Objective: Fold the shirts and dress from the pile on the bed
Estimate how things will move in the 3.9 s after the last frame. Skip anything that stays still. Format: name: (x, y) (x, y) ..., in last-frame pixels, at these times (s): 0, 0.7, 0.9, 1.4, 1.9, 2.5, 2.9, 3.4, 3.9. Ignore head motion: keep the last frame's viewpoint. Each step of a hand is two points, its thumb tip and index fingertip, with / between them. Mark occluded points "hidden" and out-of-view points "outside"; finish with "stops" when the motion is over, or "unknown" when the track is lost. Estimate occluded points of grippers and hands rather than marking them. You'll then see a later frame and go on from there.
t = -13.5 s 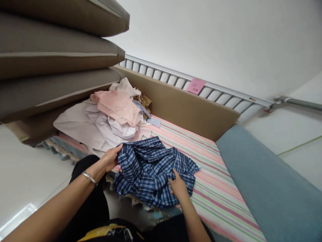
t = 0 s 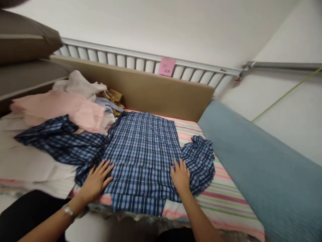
left hand: (111, 177)/(115, 165) (103, 182)/(105, 169) (94, 192)/(98, 179) (116, 200)/(112, 207) (113, 209)/(107, 215) unknown
right hand: (170, 167)/(173, 160) (165, 190)/(168, 179) (165, 203)/(168, 191) (153, 215)/(147, 200) (154, 224)/(147, 210) (113, 190)/(110, 187) (111, 179)/(110, 169) (112, 178)/(111, 169) (117, 165)/(118, 159)

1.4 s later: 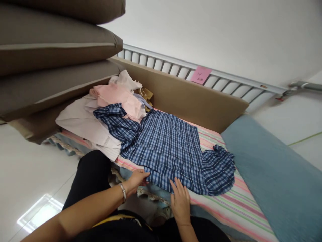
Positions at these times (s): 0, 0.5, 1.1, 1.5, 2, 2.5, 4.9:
blue plaid shirt: (169, 151) (169, 151) (169, 151) (169, 150) (169, 149) (167, 149) (163, 135)
right hand: (176, 193)/(171, 181) (176, 199)/(170, 188) (149, 164)/(145, 162) (144, 157)/(143, 151) (145, 157)/(143, 151) (148, 149)/(148, 145) (176, 122)/(177, 121)

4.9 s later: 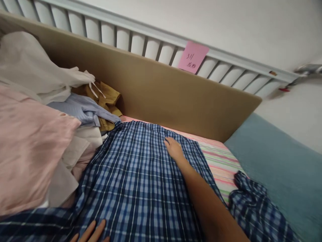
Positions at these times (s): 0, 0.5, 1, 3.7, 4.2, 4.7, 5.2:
blue plaid shirt: (141, 198) (141, 198) (141, 198) (144, 225) outside outside outside
right hand: (165, 142)/(166, 139) (170, 148)/(170, 143) (132, 160)/(133, 150) outside outside outside unknown

